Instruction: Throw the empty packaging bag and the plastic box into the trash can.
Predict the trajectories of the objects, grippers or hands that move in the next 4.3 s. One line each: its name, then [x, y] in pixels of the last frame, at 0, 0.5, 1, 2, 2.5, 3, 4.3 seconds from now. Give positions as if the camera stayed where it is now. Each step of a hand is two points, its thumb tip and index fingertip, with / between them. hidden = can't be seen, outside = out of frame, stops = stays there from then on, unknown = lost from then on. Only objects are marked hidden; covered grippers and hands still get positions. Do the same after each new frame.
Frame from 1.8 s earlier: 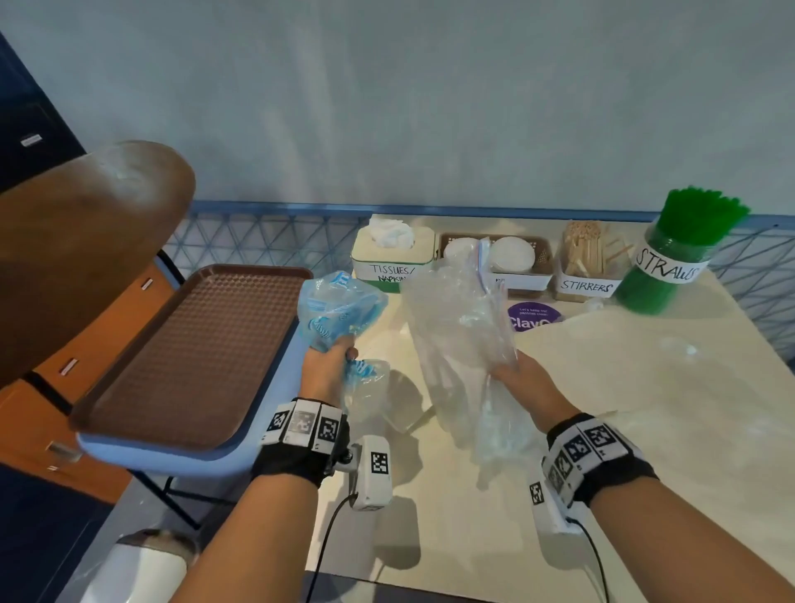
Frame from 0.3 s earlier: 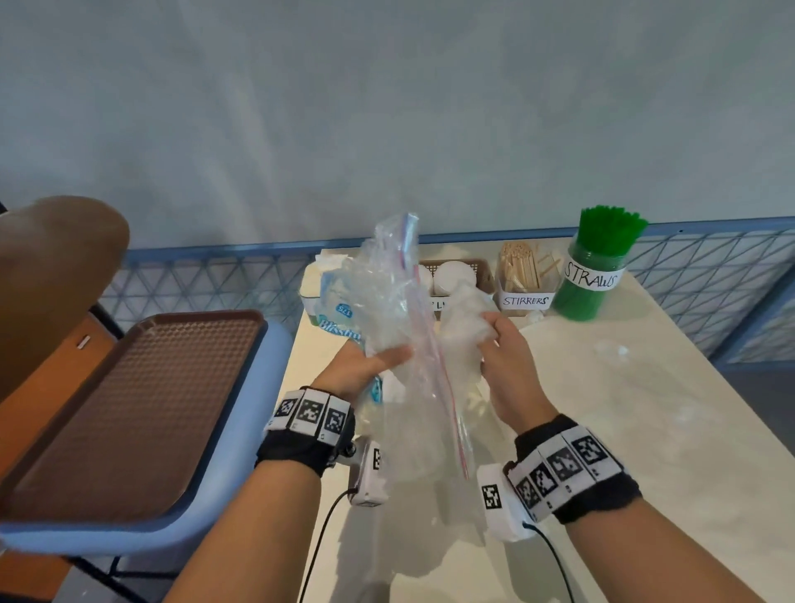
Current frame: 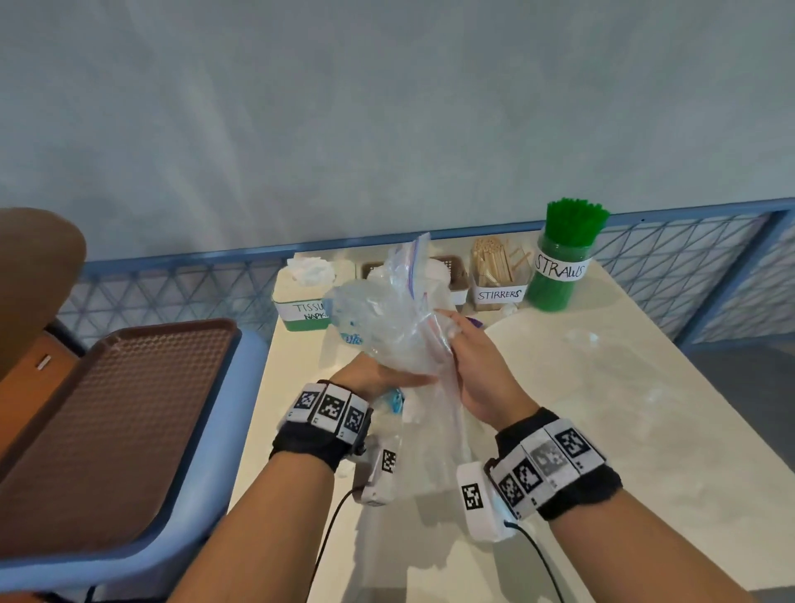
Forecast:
blue printed plastic packaging bag: [355, 318] [344, 299] [363, 295] [406, 287] [380, 277] [349, 284] [157, 376]
clear zip plastic bag: [414, 336] [415, 302] [429, 304] [479, 297] [454, 284] [415, 322] [215, 296]
thin clear plastic bag: [602, 379] [602, 379] [605, 400] [631, 403] [576, 353] [425, 337] [210, 325]
left hand: [423, 376]/[430, 347] [426, 323]/[418, 307] [444, 333]/[430, 314] [463, 326]/[445, 317] [449, 320]/[425, 320] [378, 344]/[371, 329] [300, 327]/[287, 299]
right hand: [437, 325]/[417, 311] [529, 412]/[536, 390] [518, 395]/[517, 400] [578, 451]/[603, 426] [597, 322]/[590, 313] [434, 297]/[419, 303] [272, 362]/[269, 350]

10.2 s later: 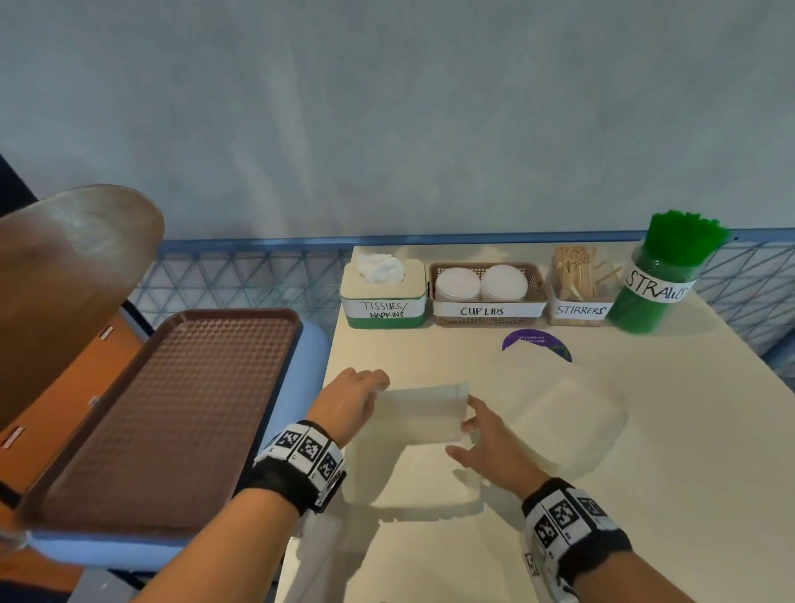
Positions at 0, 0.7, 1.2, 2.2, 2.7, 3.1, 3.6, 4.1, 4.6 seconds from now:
cream clamshell food box: [414, 445] [407, 450] [400, 453] [398, 414] [398, 414] [398, 414] [398, 414] [398, 414] [402, 409]
cream clamshell food box: [556, 408] [556, 408] [556, 408] [535, 440] [538, 453] [535, 486] [515, 480] [522, 468] [526, 403]
left hand: [367, 394]/[390, 386] [389, 467]/[424, 435] [410, 482]/[413, 445] [472, 455]/[457, 435] [466, 454]/[465, 414] [519, 435]/[522, 383] [498, 512]/[501, 477] [456, 478]/[504, 467] [393, 448]/[350, 392]
right hand: [446, 448]/[457, 400] [444, 486]/[432, 444] [437, 510]/[429, 450] [483, 481]/[484, 470] [599, 415]/[588, 415] [593, 452]/[576, 447] [574, 506]/[561, 486] [567, 471]/[573, 464] [570, 436]/[563, 430]

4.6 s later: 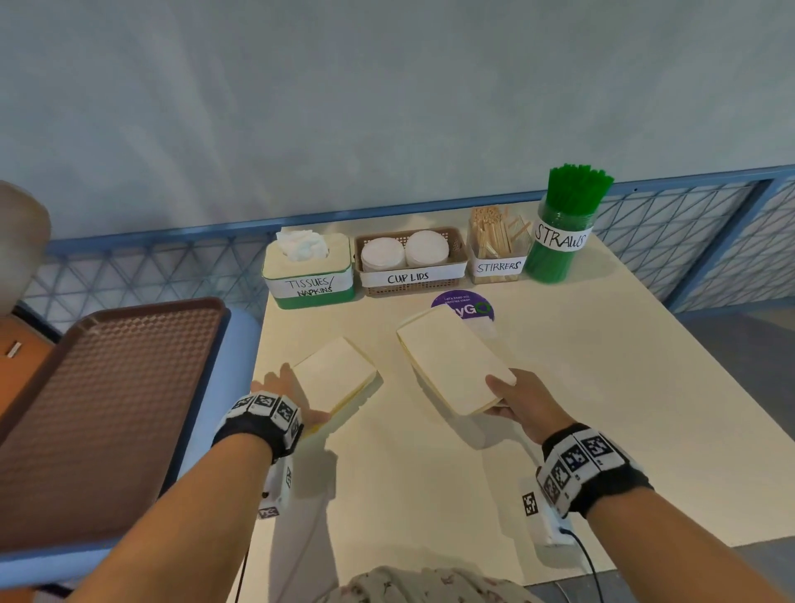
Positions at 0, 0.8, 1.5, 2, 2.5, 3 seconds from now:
cream clamshell food box: [330, 378] [94, 490] outside outside outside outside
cream clamshell food box: [453, 358] [218, 390] outside outside outside outside
left hand: [328, 417]/[281, 370] [116, 522]/[74, 538] outside outside outside outside
right hand: [486, 379]/[482, 376] [271, 399]/[265, 388] outside outside outside outside

